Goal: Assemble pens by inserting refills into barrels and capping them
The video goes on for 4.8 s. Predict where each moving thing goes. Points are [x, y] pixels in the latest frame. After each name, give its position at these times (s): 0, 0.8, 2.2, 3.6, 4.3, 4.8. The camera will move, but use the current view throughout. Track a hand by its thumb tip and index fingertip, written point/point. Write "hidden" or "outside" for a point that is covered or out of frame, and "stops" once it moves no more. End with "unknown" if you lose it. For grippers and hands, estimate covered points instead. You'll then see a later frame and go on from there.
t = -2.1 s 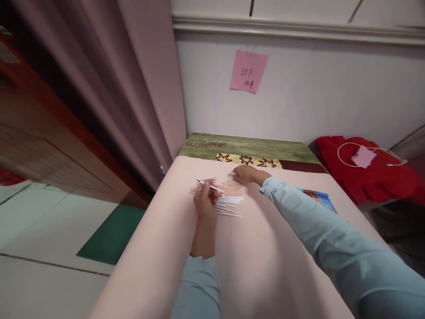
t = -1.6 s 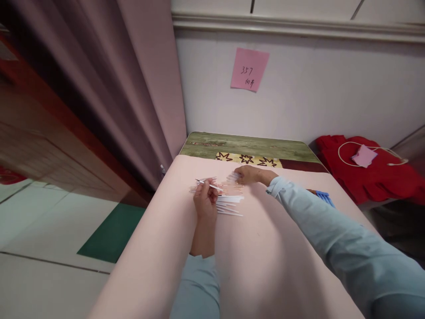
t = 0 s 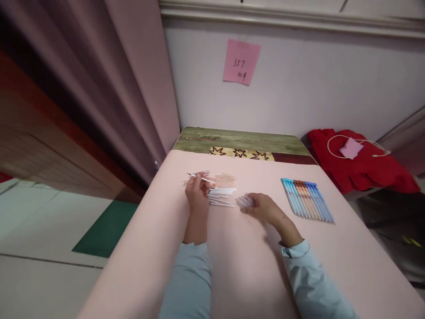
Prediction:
white pen refill: [201, 177] [199, 178] [226, 186] [229, 181] [230, 182] [234, 183]
grey pen barrel: hidden [251, 195] [253, 196] [261, 183] [252, 186] [249, 189]
left hand: [200, 172]/[203, 174] [200, 173]/[201, 174] [229, 182]/[230, 180] [230, 178]/[229, 180] [233, 179]/[231, 181] [239, 182]/[238, 180]
right hand: [244, 210]/[247, 208] [256, 195]/[253, 191] [254, 198]/[254, 195] [263, 184]/[262, 181] [252, 189]/[253, 185] [248, 192]/[249, 188]

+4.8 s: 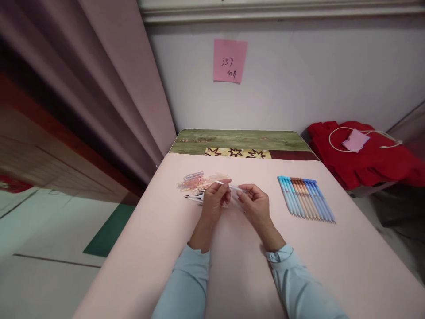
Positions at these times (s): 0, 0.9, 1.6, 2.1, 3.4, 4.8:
white pen refill: [224, 184] [232, 192] [240, 183] [239, 182] [227, 188] hidden
left hand: [227, 183]/[229, 181] [230, 186]/[229, 191] [185, 182]/[167, 181] [192, 187]/[170, 184] [213, 182]/[214, 179] [220, 183]/[217, 183]

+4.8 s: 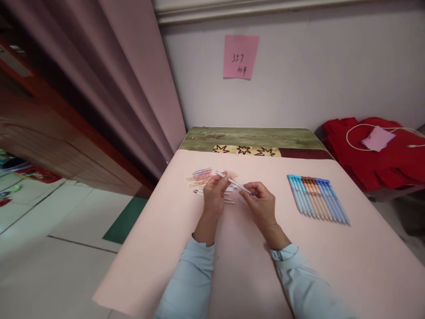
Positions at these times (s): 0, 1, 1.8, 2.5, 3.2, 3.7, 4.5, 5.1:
grey pen barrel: [244, 190] [244, 188] [244, 190] [243, 188] [241, 190] [240, 190] [331, 247] [306, 223]
translucent grey pen cap: [224, 177] [227, 177] [224, 175] [224, 175] [226, 175] [230, 175] [321, 225] [299, 205]
left hand: [228, 178]/[224, 178] [236, 180]/[234, 181] [233, 178]/[228, 181] [233, 178]/[229, 181] [235, 179]/[231, 182] [237, 182]/[233, 183] [217, 254]/[215, 243] [218, 260]/[219, 255]
right hand: [242, 191]/[246, 188] [247, 188]/[246, 193] [241, 191]/[247, 188] [242, 191]/[245, 189] [242, 191]/[243, 195] [238, 192]/[241, 194] [333, 256]/[335, 264] [294, 198]/[296, 198]

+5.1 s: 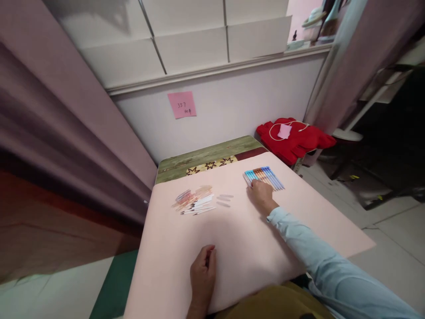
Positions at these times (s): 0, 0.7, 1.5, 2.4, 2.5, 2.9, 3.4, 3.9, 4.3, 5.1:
grey pen barrel: [258, 198] [243, 191] hidden [254, 192] stops
translucent grey pen cap: [252, 189] [238, 183] [242, 183] [246, 182] stops
white pen refill: hidden hidden [208, 212] [205, 211] [204, 215] [201, 216] [196, 220] [207, 218] [205, 205] [203, 205]
grey pen barrel: hidden hidden [225, 206] [224, 204] [225, 204] [227, 205] [226, 217] [231, 208] [230, 203] [226, 206]
left hand: [215, 251]/[215, 249] [187, 222]/[189, 223] [193, 215]/[197, 213] [193, 217]/[197, 217] [200, 218]/[203, 218] [202, 215]/[200, 214] [194, 220]/[192, 219] [206, 221]/[203, 216] [207, 203]/[204, 206] [208, 203]/[205, 206]
right hand: [252, 186]/[254, 186] [236, 198]/[237, 200] [247, 188]/[250, 189] [229, 207]/[230, 208] [230, 206]/[230, 208] [230, 207]/[232, 203] [230, 213]/[232, 215] [234, 210]/[235, 207] [231, 207]/[233, 202] [223, 211]/[226, 205]

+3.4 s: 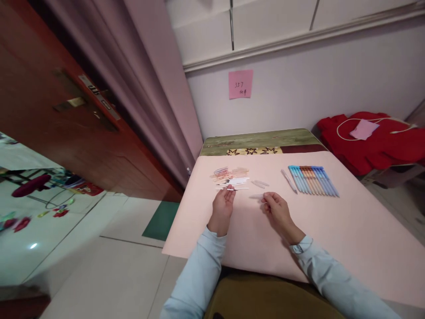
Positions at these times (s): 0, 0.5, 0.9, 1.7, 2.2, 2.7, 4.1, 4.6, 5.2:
white pen refill: [229, 190] [239, 192] [241, 179] [240, 179] [255, 182] [267, 181] [256, 191] [254, 207] hidden
grey pen barrel: [258, 198] [265, 191] [267, 185] [261, 187] [261, 193] [260, 187] [272, 205] [274, 221] [262, 223]
translucent grey pen cap: hidden hidden hidden hidden hidden hidden [232, 186] [235, 201] [238, 204]
left hand: [227, 189]/[226, 188] [237, 194]/[236, 189] [243, 178]/[240, 179] [245, 178]/[241, 179] [260, 186]/[257, 184] [220, 168]/[222, 166] [228, 180]/[230, 183] [229, 192]/[232, 196] [248, 207]/[245, 202]
right hand: [263, 194]/[264, 198] [270, 192]/[271, 191] [268, 188]/[270, 185] [258, 189]/[261, 186] [258, 192]/[258, 190] [255, 190]/[258, 191] [276, 214]/[274, 211] [279, 229]/[276, 226] [267, 234]/[267, 233]

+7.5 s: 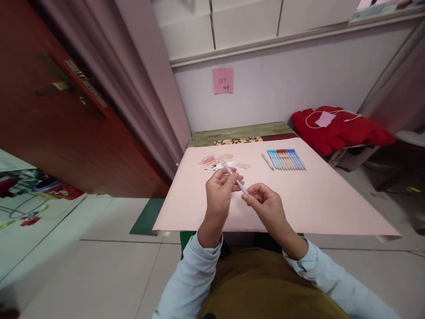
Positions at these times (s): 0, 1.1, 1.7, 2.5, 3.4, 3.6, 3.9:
translucent grey pen cap: [264, 157] [264, 157] [264, 155] hidden hidden [288, 175] [288, 175]
grey pen barrel: [243, 189] [260, 173] [259, 179] [300, 182] [297, 186] stops
translucent grey pen cap: [228, 169] [249, 158] [252, 166] [294, 172] [291, 173] stops
left hand: [239, 172]/[236, 170] [257, 159]/[254, 161] [262, 167]/[256, 169] [295, 177]/[289, 172] [229, 168]/[228, 167] [198, 160]/[197, 159] [204, 159]/[205, 159]
right hand: [242, 195]/[247, 194] [259, 175]/[261, 183] [267, 159]/[270, 159] [301, 180]/[303, 186] [272, 170]/[277, 176] [251, 171]/[254, 176] [244, 175]/[246, 180]

